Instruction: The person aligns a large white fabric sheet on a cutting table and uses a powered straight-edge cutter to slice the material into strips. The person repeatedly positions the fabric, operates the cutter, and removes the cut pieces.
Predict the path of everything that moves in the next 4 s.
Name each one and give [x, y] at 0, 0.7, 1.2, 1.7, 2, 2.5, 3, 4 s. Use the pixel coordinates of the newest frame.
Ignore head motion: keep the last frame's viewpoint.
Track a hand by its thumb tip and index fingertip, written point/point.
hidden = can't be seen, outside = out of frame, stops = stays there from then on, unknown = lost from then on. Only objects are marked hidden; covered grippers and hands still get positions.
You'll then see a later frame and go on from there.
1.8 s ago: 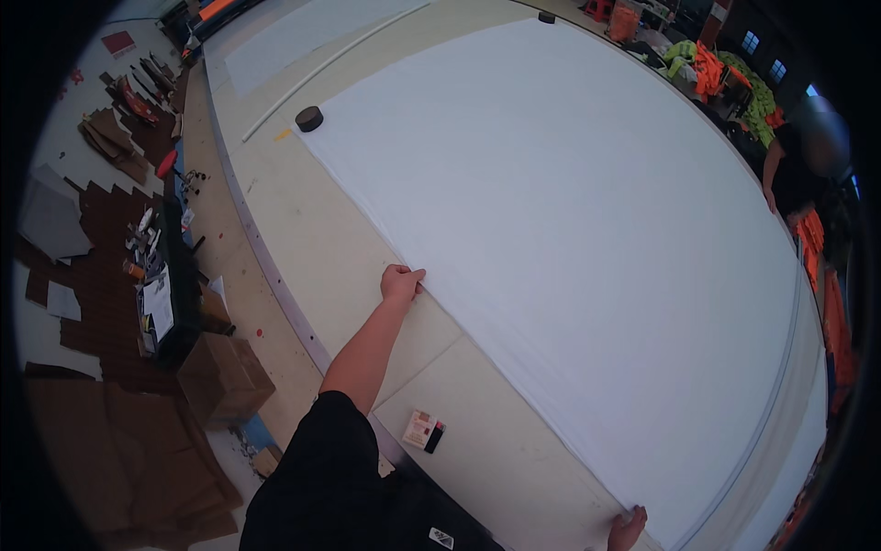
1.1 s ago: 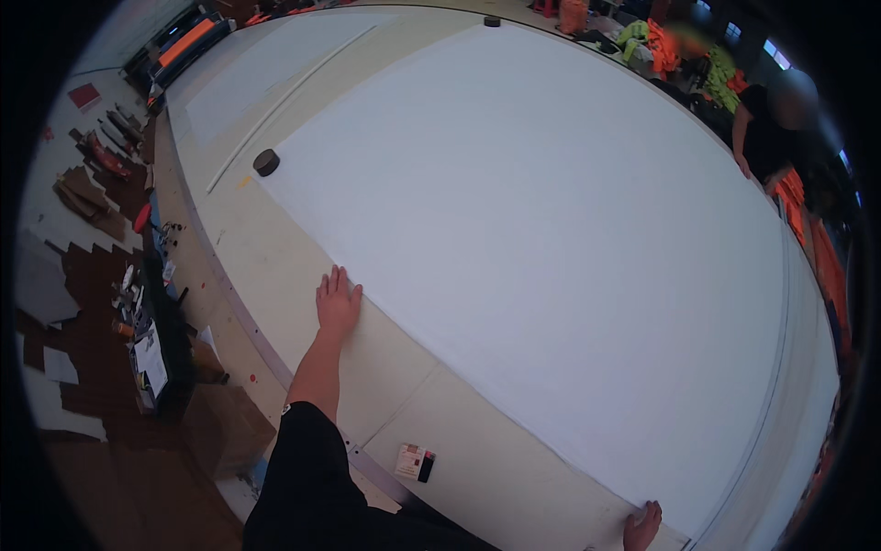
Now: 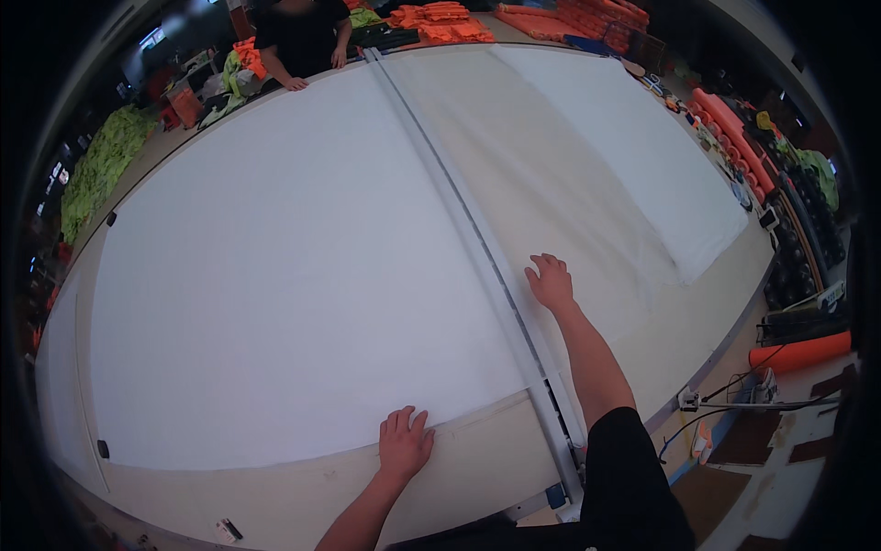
powered fabric cutter with black handle: [580, 461] [580, 461] [604, 465] [607, 463] [540, 297] [410, 77] stops
large white fabric sheet: [303, 269] [371, 307] [292, 364] stops
left hand: [428, 433]/[422, 413] [471, 439]/[469, 411] [507, 442]/[508, 416] [452, 481]/[439, 460] [456, 479]/[443, 459] [457, 476]/[444, 456] [455, 476]/[443, 457] [512, 411]/[504, 385]
right hand: [525, 275]/[533, 260] [616, 345]/[624, 327] [621, 502]/[614, 503] [607, 495]/[600, 517] [561, 331]/[552, 338] [527, 360]/[527, 342] [682, 337]/[688, 322] [613, 369]/[625, 351]

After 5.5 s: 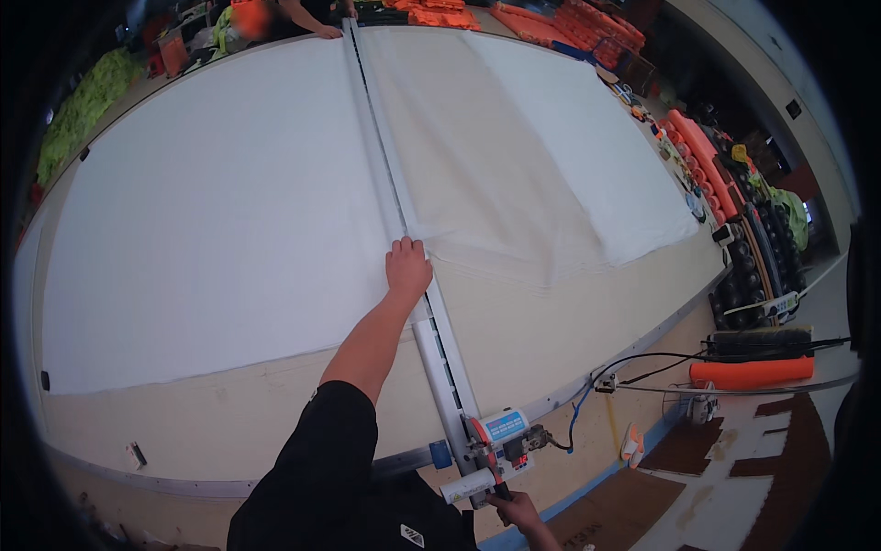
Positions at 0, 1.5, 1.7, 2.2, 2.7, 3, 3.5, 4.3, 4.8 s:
powered fabric cutter with black handle: [501, 446] [522, 468] [519, 462] [511, 450] [499, 442] [488, 462] [460, 469] [460, 469] hidden
large white fabric sheet: [523, 158] [523, 158] [526, 146] [530, 119] [317, 147] [159, 288] [70, 319] hidden hidden
long metal cutter guide rail: [403, 227] [418, 233] [404, 204] [398, 186] [383, 227] [247, 162] stops
left hand: [427, 263]/[420, 248] [402, 250]/[404, 236] [440, 242]/[441, 239] [555, 142]/[564, 131] [204, 268]/[202, 263] [126, 345]/[124, 330] [66, 371]/[66, 365] [39, 377]/[45, 375] unknown
right hand: [487, 496]/[494, 506] [508, 526]/[514, 533] [504, 523]/[506, 528] [495, 507]/[503, 515] [487, 488]/[496, 496] [488, 493]/[506, 486] [82, 374]/[90, 363] [45, 379]/[52, 389] [51, 401]/[47, 382]

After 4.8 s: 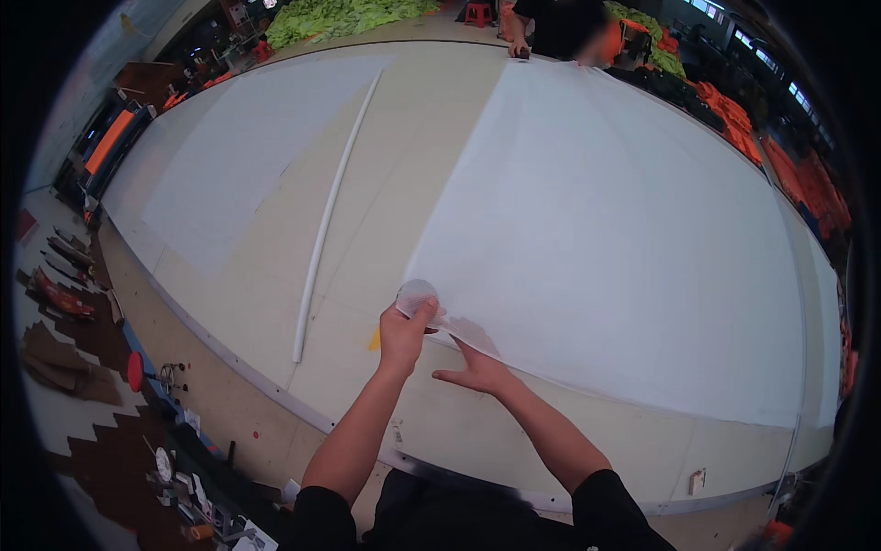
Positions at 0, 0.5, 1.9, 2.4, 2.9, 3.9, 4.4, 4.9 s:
large white fabric sheet: [613, 241] [570, 188] [611, 247] [597, 246] [597, 246] [588, 237] [591, 238] [605, 240]
round dark metal weight: [417, 299] [419, 305] [413, 373] [413, 373] [413, 373] [413, 373] [419, 369] [419, 303]
left hand: [433, 297]/[435, 298] [461, 286]/[475, 283] [401, 305]/[395, 311] [394, 308]/[386, 312] [392, 312]/[386, 314] [395, 333]/[396, 321] [425, 390]/[427, 346] [424, 328]/[423, 285]
right hand: [441, 359]/[449, 318] [422, 319]/[420, 289] [616, 377]/[632, 372] [610, 382]/[636, 375] [608, 388]/[634, 379] [606, 386]/[627, 378] stops

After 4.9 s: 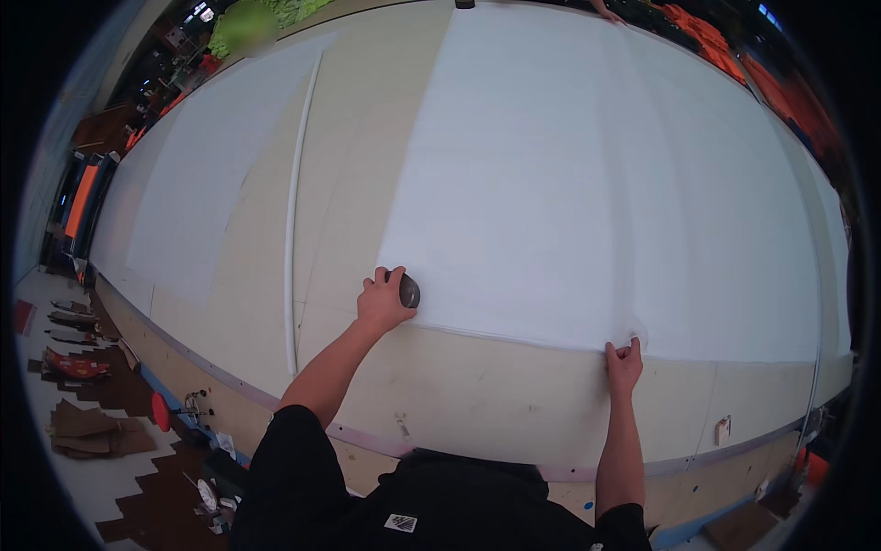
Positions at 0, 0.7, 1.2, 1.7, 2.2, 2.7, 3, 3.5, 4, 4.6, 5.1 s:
large white fabric sheet: [592, 186] [642, 174] [642, 174] [642, 174] [754, 238] [742, 246] [743, 243] [744, 247] [752, 253] [754, 252] [749, 268]
left hand: [411, 315]/[402, 270] [598, 407]/[612, 381] [709, 445]/[724, 425] [782, 411]/[786, 399] [798, 365]/[792, 366] [793, 330]/[786, 340] [788, 333]/[785, 340] [795, 334]/[791, 339] [792, 333]/[787, 337] [791, 359]/[789, 365] [782, 362]/[780, 369]
right hand: [611, 346]/[634, 334] [620, 447]/[621, 433] [710, 487]/[711, 480] [800, 414]/[797, 413] [812, 343]/[807, 346] [814, 338]/[812, 340] [816, 337]/[813, 345] [812, 340]/[810, 346] [828, 357]/[827, 356] [821, 355]/[821, 353] [821, 355]/[823, 352]

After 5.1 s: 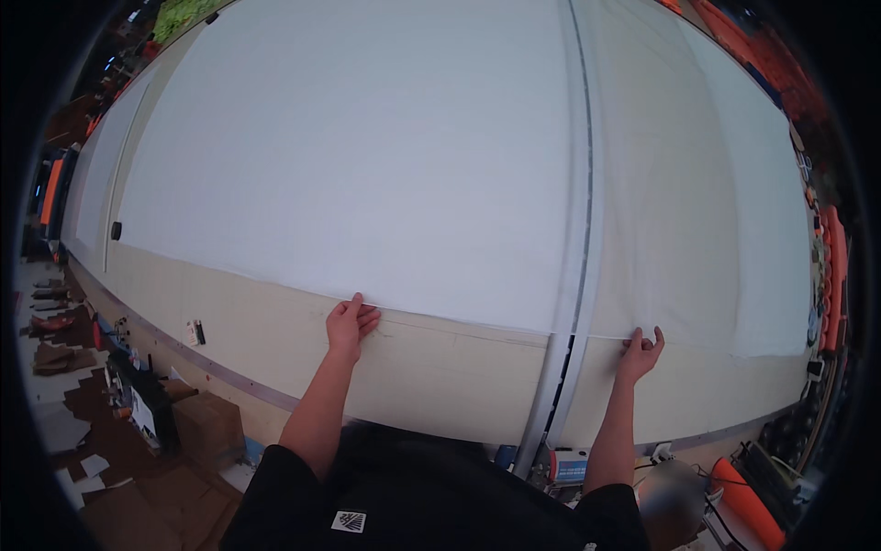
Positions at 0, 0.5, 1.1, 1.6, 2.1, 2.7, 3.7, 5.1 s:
powered fabric cutter with black handle: [564, 468] [564, 468] [564, 468] [564, 468] [564, 468] [564, 468] [553, 480] outside
large white fabric sheet: [385, 158] [391, 144] [406, 106] [415, 113] [379, 118] stops
left hand: [357, 295]/[359, 307] [437, 332]/[436, 306] [463, 363]/[467, 329] [465, 362]/[468, 326] [468, 354]/[473, 321] [485, 350]/[494, 318] [517, 353]/[526, 320] [524, 358]/[529, 318]
right hand: [638, 330]/[654, 326] [635, 341]/[656, 337] [647, 194]/[663, 191] [632, 255]/[650, 235] [633, 323]/[655, 307] [626, 434]/[640, 424] [528, 508]/[517, 508] [549, 405]/[553, 393]

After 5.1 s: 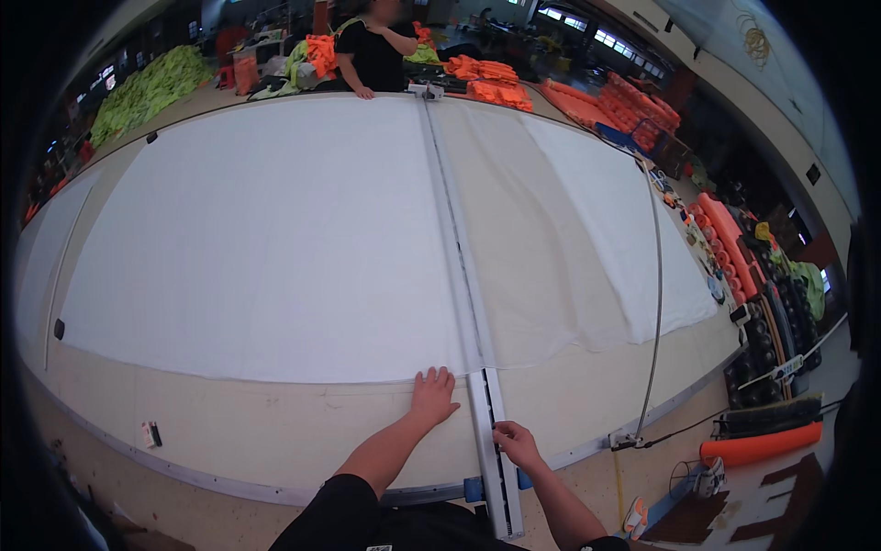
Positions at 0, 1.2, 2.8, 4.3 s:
powered fabric cutter with black handle: [427, 92] [427, 92] [547, 469] [535, 487]
large white fabric sheet: [275, 241] [275, 241] [275, 241] [566, 215]
long metal cutter guide rail: [465, 282] [465, 282] [483, 337] [475, 296]
left hand: [456, 406]/[449, 374] [453, 408]/[448, 378] [462, 390]/[461, 368] [496, 253]/[499, 248]
right hand: [493, 433]/[493, 425] [487, 303]/[497, 295] [512, 535]/[518, 542] [512, 531]/[512, 539]

